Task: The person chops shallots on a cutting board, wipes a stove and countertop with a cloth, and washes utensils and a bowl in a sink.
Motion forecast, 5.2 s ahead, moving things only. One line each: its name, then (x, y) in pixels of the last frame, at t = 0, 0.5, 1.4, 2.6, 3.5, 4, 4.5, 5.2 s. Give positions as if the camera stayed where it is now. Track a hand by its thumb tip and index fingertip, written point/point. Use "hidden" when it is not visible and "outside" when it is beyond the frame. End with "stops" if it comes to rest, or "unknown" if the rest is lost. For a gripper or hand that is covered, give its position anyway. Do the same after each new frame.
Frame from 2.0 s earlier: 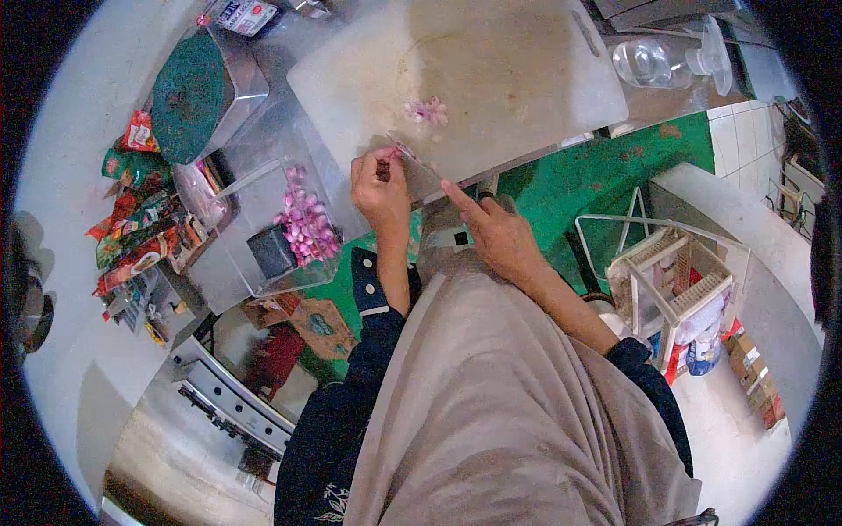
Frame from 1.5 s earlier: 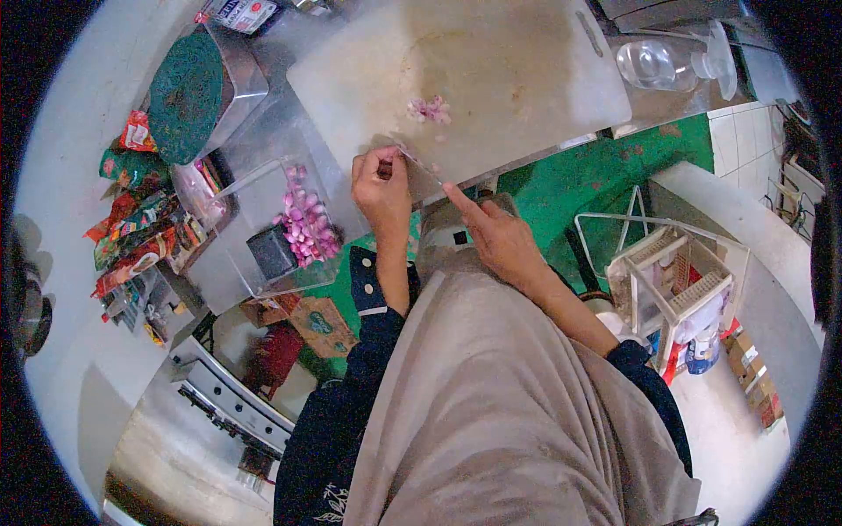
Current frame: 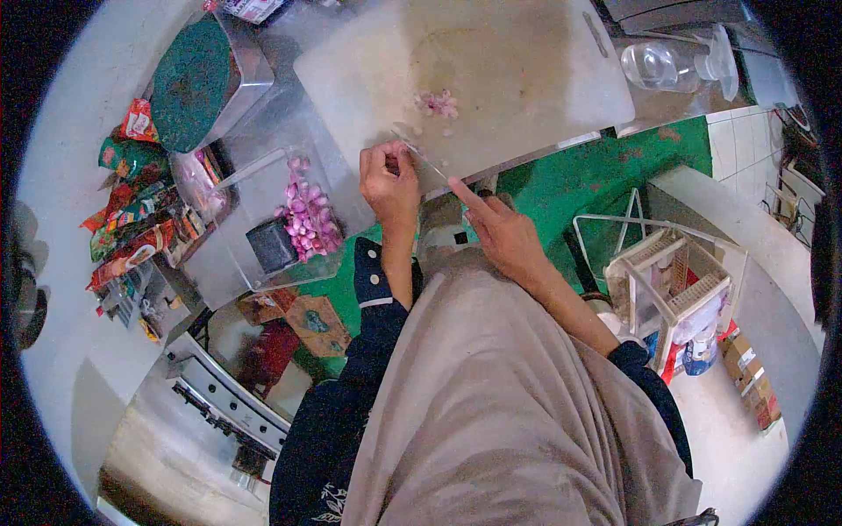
red-handled kitchen knife: (442, 175) (443, 173) (444, 178) (433, 182) (481, 134) (525, 158) (473, 163) (455, 150)
left hand: (401, 147)/(399, 149) (402, 149)/(399, 150) (403, 152)/(399, 150) (370, 172)/(362, 155) (489, 159)/(487, 127) (466, 128)/(462, 100) (347, 165)/(348, 141) (284, 193)/(271, 177)
right hand: (472, 221)/(457, 180) (474, 218)/(457, 180) (475, 222)/(458, 183) (472, 218)/(450, 185) (509, 185)/(519, 142) (547, 205)/(559, 163) (507, 191)/(500, 167) (491, 180)/(487, 156)

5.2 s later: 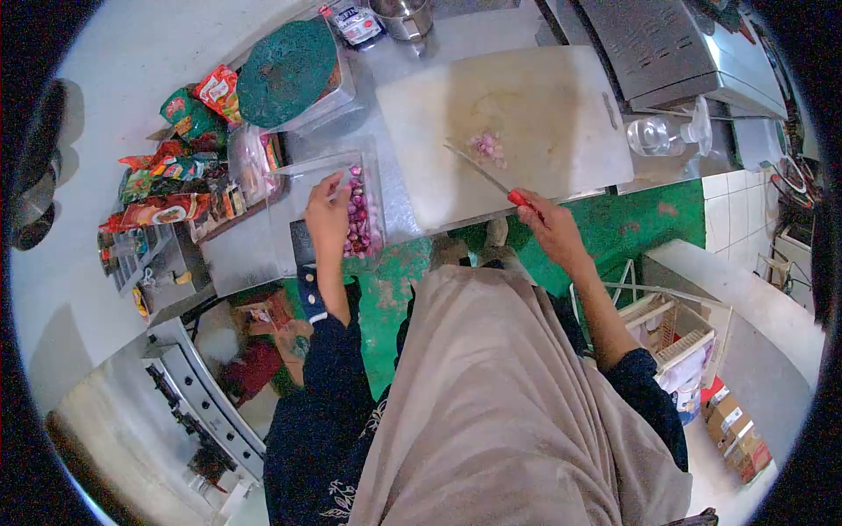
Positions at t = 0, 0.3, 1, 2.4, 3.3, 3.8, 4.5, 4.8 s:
red-handled kitchen knife: (497, 183) (502, 199) (506, 197) (472, 190) (480, 206) (478, 205) (471, 191) (474, 197)
peeled purple shallot: hidden (349, 171) (458, 170) (445, 177) stops
left hand: (347, 190)/(338, 174) (353, 173)/(343, 166) (461, 176)/(459, 164) (449, 179)/(446, 177) stops
right hand: (522, 209)/(519, 192) (520, 226)/(519, 209) (521, 230)/(523, 212) (488, 242)/(483, 198) (493, 256)/(491, 214) (495, 256)/(492, 214) (485, 237)/(481, 198) (491, 249)/(487, 208)

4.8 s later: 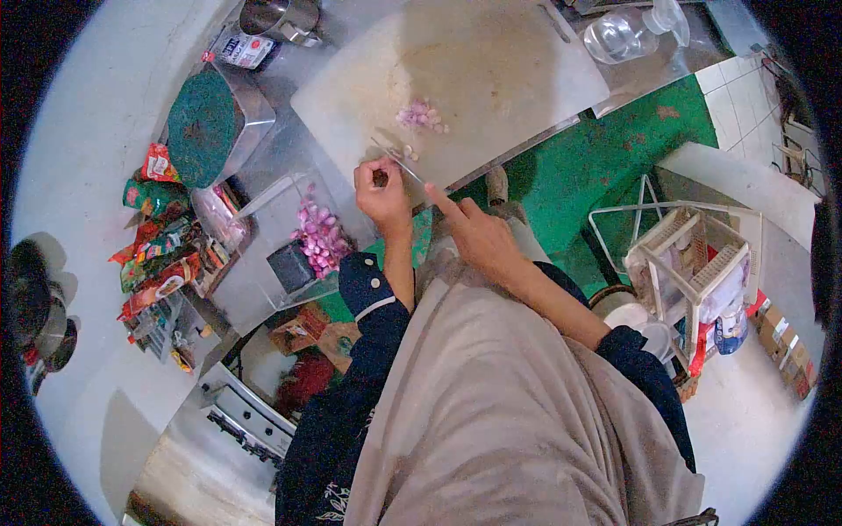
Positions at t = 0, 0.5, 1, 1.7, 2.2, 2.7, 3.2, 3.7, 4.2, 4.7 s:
red-handled kitchen knife: (418, 179) (411, 174) (426, 180) (406, 165) (423, 184) (409, 168) (419, 179) (402, 164) (430, 174) (432, 172)
right hand: (458, 228)/(434, 187) (453, 222)/(425, 181) (462, 225)/(440, 184) (445, 208)/(418, 169) (461, 228)/(438, 186) (449, 211)/(423, 173) (457, 224)/(435, 185) (443, 207)/(415, 169) (468, 219)/(445, 178) (464, 216)/(447, 176)

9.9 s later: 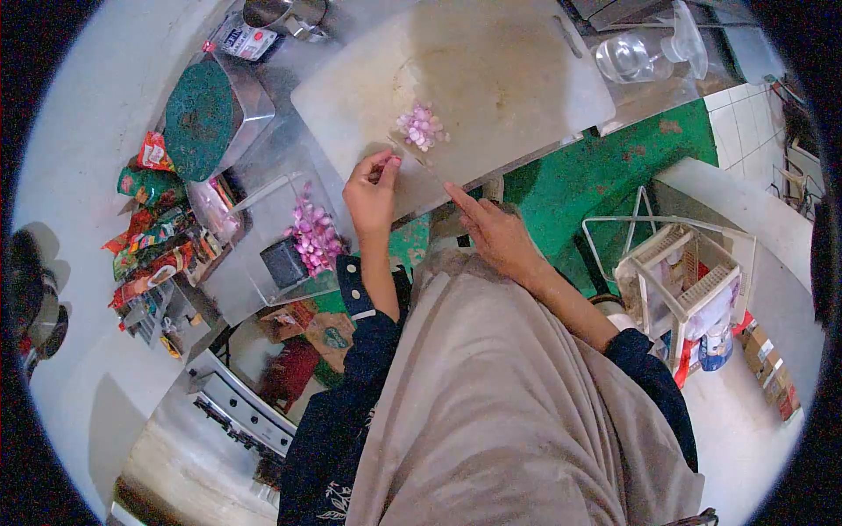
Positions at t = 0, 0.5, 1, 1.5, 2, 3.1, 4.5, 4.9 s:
red-handled kitchen knife: (438, 178) (431, 178) (428, 178) (426, 179) (408, 165) (406, 166) (420, 178) (410, 170)
right hand: (468, 222)/(452, 183) (462, 222)/(446, 182) (466, 219)/(443, 183) (470, 223)/(441, 184) (457, 209)/(423, 170) (451, 207)/(420, 172) (459, 218)/(433, 181) (454, 212)/(424, 174)

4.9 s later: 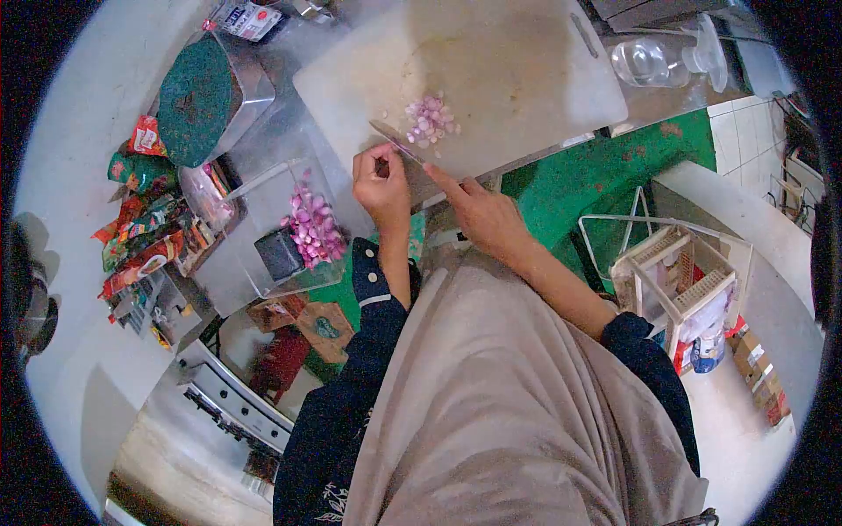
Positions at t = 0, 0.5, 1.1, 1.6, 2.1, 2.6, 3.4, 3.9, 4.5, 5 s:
red-handled kitchen knife: (418, 160) (421, 166) (431, 169) (427, 170) (428, 172) (429, 174) (430, 175) (422, 172) (437, 172) (427, 173)
right hand: (462, 206)/(433, 165) (466, 214)/(437, 173) (466, 212)/(446, 173) (463, 214)/(442, 176) (465, 218)/(443, 176) (470, 219)/(442, 179) (471, 222)/(444, 180) (465, 222)/(437, 179) (466, 216)/(450, 177) (462, 216)/(440, 178)

